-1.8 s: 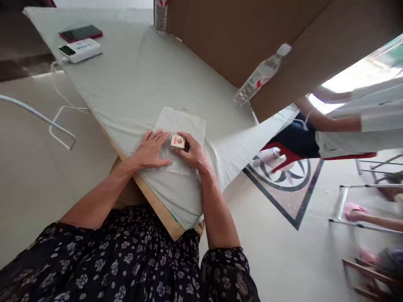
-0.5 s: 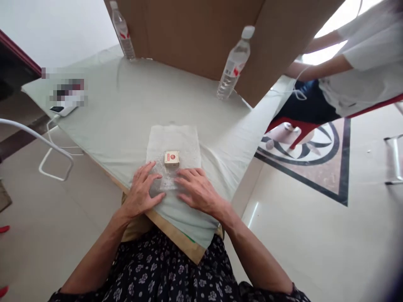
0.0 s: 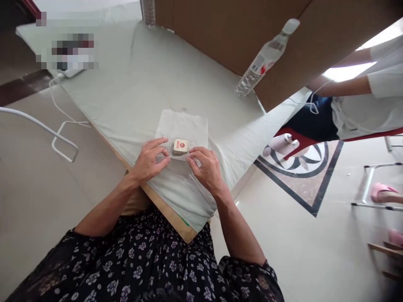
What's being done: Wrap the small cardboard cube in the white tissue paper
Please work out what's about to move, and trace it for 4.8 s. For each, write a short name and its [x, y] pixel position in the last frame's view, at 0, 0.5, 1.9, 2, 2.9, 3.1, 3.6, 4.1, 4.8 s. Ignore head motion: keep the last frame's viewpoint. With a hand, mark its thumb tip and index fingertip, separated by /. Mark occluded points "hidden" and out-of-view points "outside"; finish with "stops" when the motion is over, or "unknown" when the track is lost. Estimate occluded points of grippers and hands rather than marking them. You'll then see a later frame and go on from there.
white tissue paper: [182, 136] [182, 132] [182, 134] [182, 134] [182, 131] [187, 132] [188, 133] [190, 138] [191, 137]
left hand: [167, 157]/[166, 158] [171, 143]/[170, 141] [164, 144]/[164, 136] [161, 144]/[162, 138] [161, 144]/[155, 147] [169, 144]/[164, 144] [175, 149]/[178, 153] [181, 149]/[183, 149] [181, 149]/[183, 149]
right hand: [187, 157]/[186, 159] [188, 142]/[191, 144] [178, 155]/[173, 151] [176, 154]/[173, 151] [174, 152]/[174, 150] [174, 151]/[174, 149] [183, 156]/[178, 143] [193, 151]/[209, 141] [192, 148]/[201, 133]

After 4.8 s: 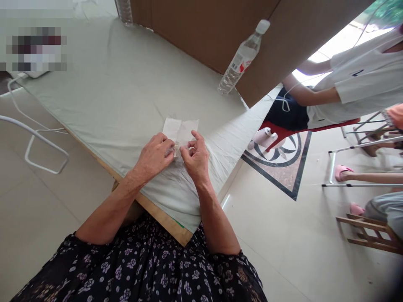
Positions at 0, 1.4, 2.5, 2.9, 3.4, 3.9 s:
white tissue paper: [180, 137] [174, 132] [175, 137] [174, 135] [176, 151] [171, 147]
left hand: [170, 150]/[173, 149] [167, 151]/[170, 134] [170, 152]/[173, 140] [171, 151]/[174, 143] [169, 152]/[165, 134] [166, 157]/[169, 138]
right hand: [182, 148]/[190, 132] [178, 153]/[170, 132] [181, 135]/[186, 131] [172, 129]/[176, 129] [171, 148]/[172, 151] [171, 149]/[170, 142]

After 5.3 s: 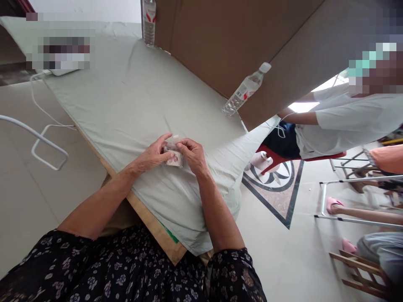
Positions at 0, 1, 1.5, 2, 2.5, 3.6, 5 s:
small cardboard cube: [174, 158] [172, 155] [171, 155] [171, 151] [169, 150] [169, 164] [174, 157]
left hand: [174, 154]/[173, 134] [169, 146]/[170, 136] [166, 149]/[165, 133] [165, 150]/[164, 132] [165, 153]/[164, 134] [170, 149]/[171, 142] [151, 137]/[151, 140]
right hand: [175, 144]/[175, 146] [171, 160]/[168, 154] [174, 163]/[183, 135] [169, 160]/[176, 142] [173, 154]/[170, 151] [194, 117]/[192, 121] [199, 141]/[196, 147]

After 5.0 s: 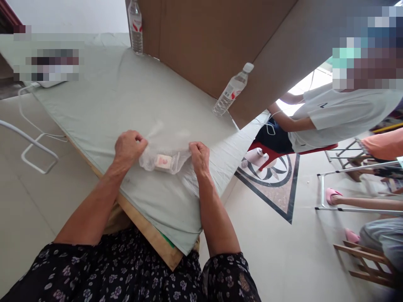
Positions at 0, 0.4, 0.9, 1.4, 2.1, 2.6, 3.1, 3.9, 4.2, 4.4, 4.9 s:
small cardboard cube: [164, 163] [164, 163] [164, 163] [164, 163] [164, 163] [204, 154] [203, 155] [203, 155] [204, 155] [202, 152] [163, 162]
left hand: [142, 142]/[143, 144] [141, 137]/[139, 136] [155, 137]/[156, 137] [149, 134]/[146, 127] [156, 173]/[158, 147] [156, 179]/[155, 151] [164, 169]/[166, 148] [156, 180]/[155, 152] stops
right hand: [190, 143]/[187, 148] [199, 142]/[196, 144] [182, 141]/[184, 139] [189, 139]/[185, 138] [178, 170]/[175, 163] [200, 157]/[205, 146] [168, 162]/[167, 149] [186, 171]/[185, 167] [199, 159]/[209, 147] [195, 156]/[202, 145] [159, 169]/[161, 154]

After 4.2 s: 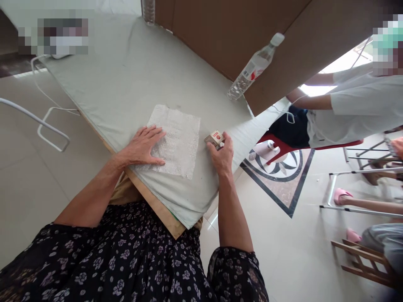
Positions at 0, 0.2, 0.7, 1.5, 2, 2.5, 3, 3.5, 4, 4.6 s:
small cardboard cube: [215, 140] [214, 136] [172, 144] [172, 143] [175, 141] [174, 143] [174, 145] hidden hidden hidden
white tissue paper: [175, 141] [175, 141] [175, 141] [175, 141] [175, 126] [175, 126] [176, 126] [175, 127] [173, 126] [184, 126]
left hand: [165, 161]/[166, 133] [165, 162]/[166, 132] [164, 162]/[166, 132] [153, 171]/[162, 159] [172, 140]/[167, 143] [172, 138]/[168, 140] [173, 138]/[170, 138] [156, 134]/[155, 128] [155, 138]/[148, 142] [170, 138]/[171, 140]
right hand: [210, 143]/[221, 132] [205, 140]/[214, 129] [168, 150]/[171, 136] [178, 165]/[174, 167] [179, 140]/[180, 144] [181, 136]/[180, 141] [176, 148]/[173, 144] [166, 148]/[167, 143] [168, 147]/[167, 143] [171, 147]/[171, 143]

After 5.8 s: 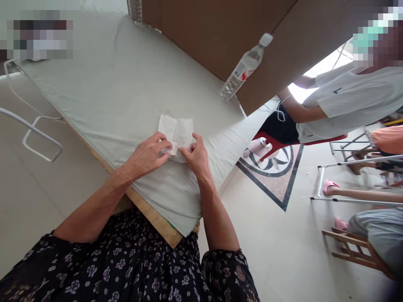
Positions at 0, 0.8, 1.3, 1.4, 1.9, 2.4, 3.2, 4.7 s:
small cardboard cube: hidden hidden hidden hidden hidden [173, 153] [167, 151] [164, 150]
white tissue paper: [176, 136] [170, 131] [171, 132] [171, 135] [174, 135] [171, 151] [168, 147] [165, 145]
left hand: [167, 153]/[171, 150] [169, 153]/[173, 136] [168, 149]/[167, 139] [167, 150]/[167, 136] [169, 151]/[171, 141] [171, 153]/[168, 131] [168, 152]/[167, 148] [166, 148]/[166, 131]
right hand: [180, 148]/[190, 134] [171, 146]/[171, 129] [175, 148]/[168, 129] [179, 142]/[177, 128] [170, 130]/[173, 130] [174, 149]/[168, 150] [172, 145]/[172, 154] [166, 140]/[166, 138]

